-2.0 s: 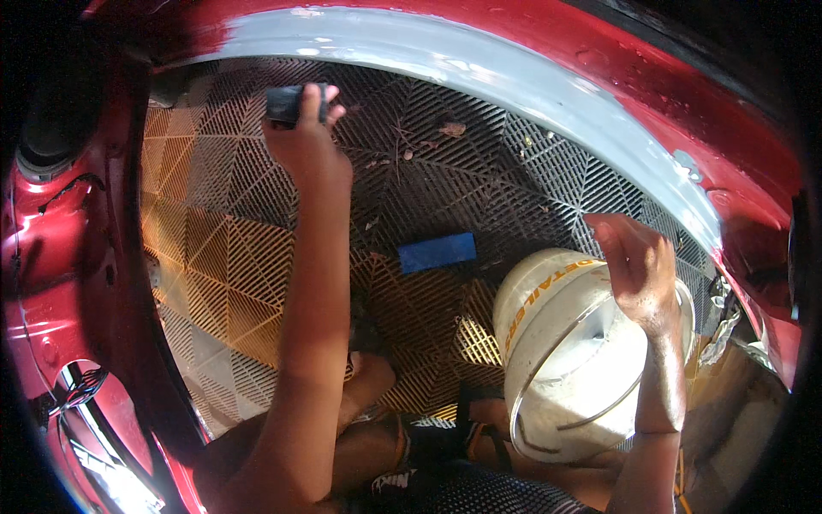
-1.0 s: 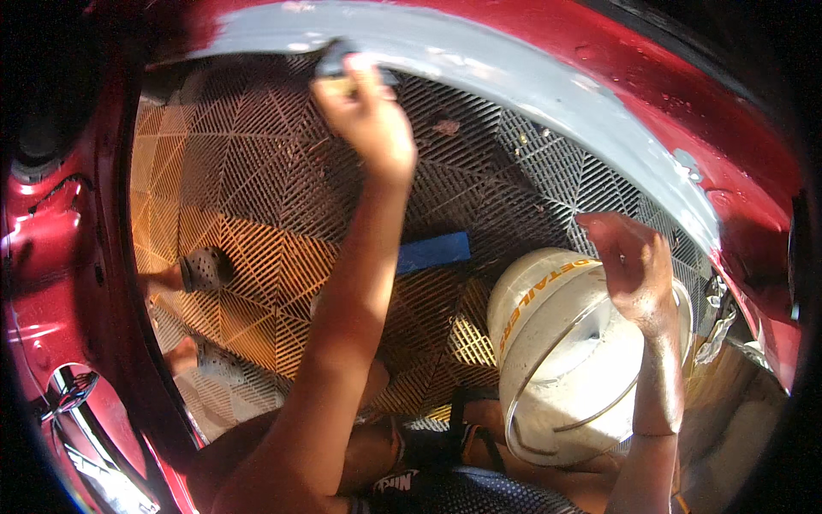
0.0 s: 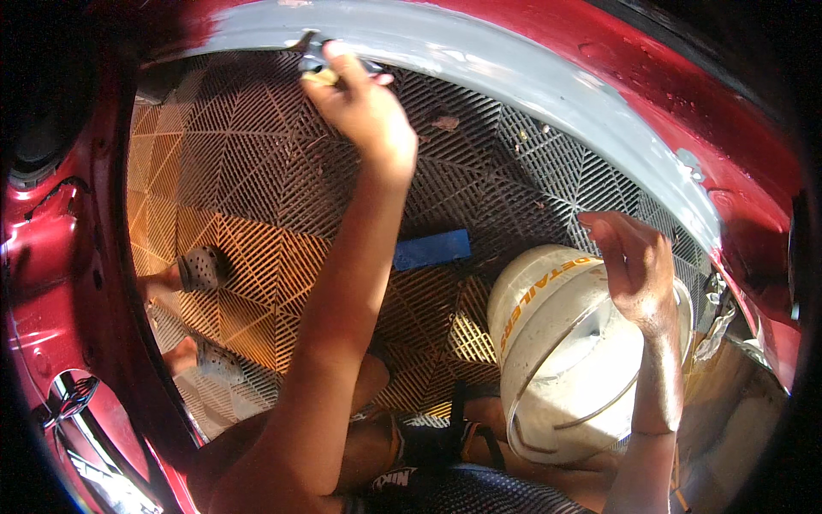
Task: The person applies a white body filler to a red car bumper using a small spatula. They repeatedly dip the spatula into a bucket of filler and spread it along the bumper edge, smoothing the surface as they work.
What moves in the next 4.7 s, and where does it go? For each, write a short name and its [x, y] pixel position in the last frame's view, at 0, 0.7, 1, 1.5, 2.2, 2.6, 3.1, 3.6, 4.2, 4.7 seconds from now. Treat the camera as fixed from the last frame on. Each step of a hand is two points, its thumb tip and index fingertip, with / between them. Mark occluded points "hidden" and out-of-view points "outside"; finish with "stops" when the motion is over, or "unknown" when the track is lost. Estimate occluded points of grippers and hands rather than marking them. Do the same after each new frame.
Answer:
dark sandpaper wrapped around a small yellow sanding pad: [331, 62] [344, 175] [391, 207] [395, 235] [405, 231] [415, 148] [280, 104] [375, 76] [400, 78] [420, 191]
left hand: [349, 49]/[346, 50] [343, 184]/[339, 178] [392, 200]/[392, 197] [396, 224]/[403, 221] [403, 210]/[414, 211] [405, 101]/[417, 96] [274, 102]/[275, 87] [373, 95]/[396, 51] [418, 103]/[433, 72] [417, 185]/[419, 178]
right hand: [602, 224]/[593, 219] [524, 270]/[513, 283] [565, 279]/[569, 297] [445, 25]/[409, 29] [556, 299]/[537, 293] [432, 81]/[407, 96] [376, 148]/[366, 75] [511, 275]/[511, 217] [602, 359]/[597, 370] [544, 295]/[534, 298]

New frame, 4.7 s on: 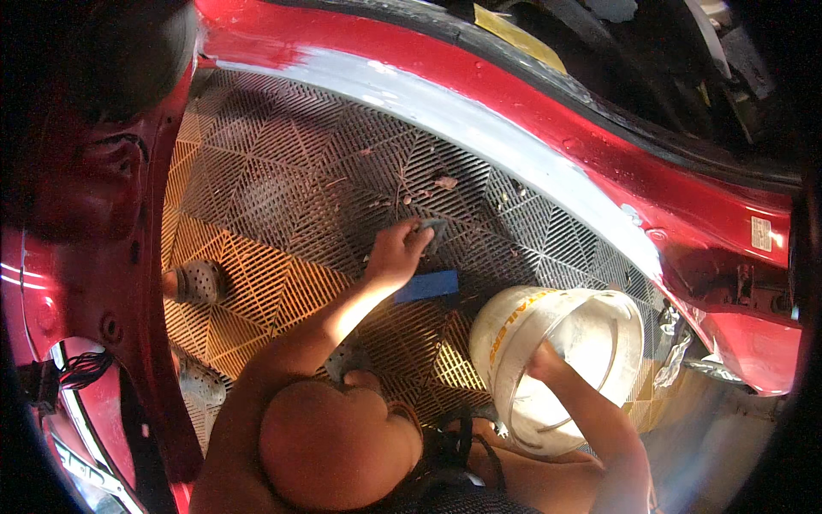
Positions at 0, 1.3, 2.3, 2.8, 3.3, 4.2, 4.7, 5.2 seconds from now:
dark sandpaper wrapped around a small yellow sanding pad: [428, 235] [585, 341] [518, 181] [499, 276] [504, 246] [430, 204] [432, 200] [438, 216]
left hand: [427, 229]/[426, 224] [546, 357]/[547, 354] [532, 204]/[527, 186] [501, 307]/[509, 264] [499, 249]/[498, 252] [425, 194]/[430, 197] [418, 180]/[424, 177] [433, 208]/[419, 183]
right hand: [519, 330]/[510, 332] [544, 354]/[538, 333] [571, 329]/[570, 322] [511, 310]/[500, 317] [537, 260]/[527, 272] [434, 225]/[443, 202] [451, 243]/[477, 196] [461, 228]/[451, 202]

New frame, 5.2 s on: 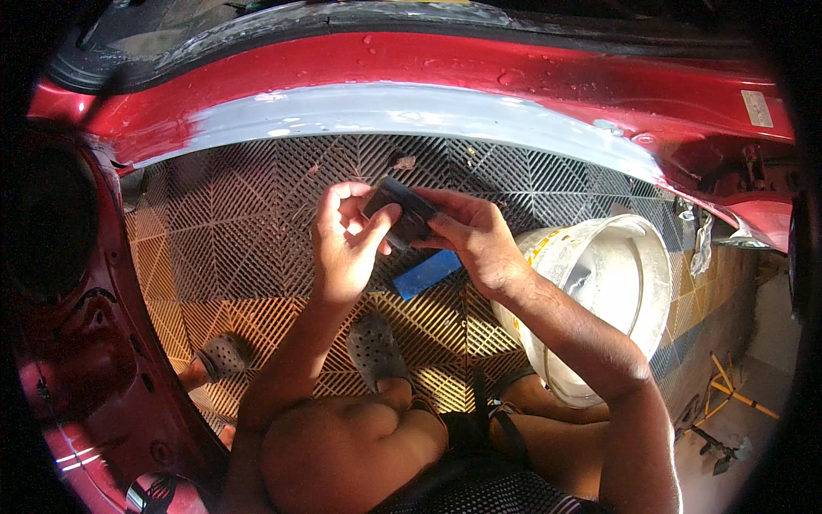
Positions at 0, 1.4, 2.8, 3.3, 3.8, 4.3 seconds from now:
dark sandpaper wrapped around a small yellow sanding pad: [402, 213] [611, 304] [315, 126] [225, 120] [245, 114] [228, 115]
left hand: [393, 208]/[370, 187] [591, 306]/[593, 299] [329, 119]/[319, 109] [240, 115]/[236, 103] [253, 109]/[254, 93] [263, 103]/[251, 94]
right hand: [429, 217]/[411, 192] [569, 323]/[571, 316] [555, 178]/[559, 141] [560, 202]/[552, 188] [568, 198]/[558, 200] [568, 202]/[558, 205]

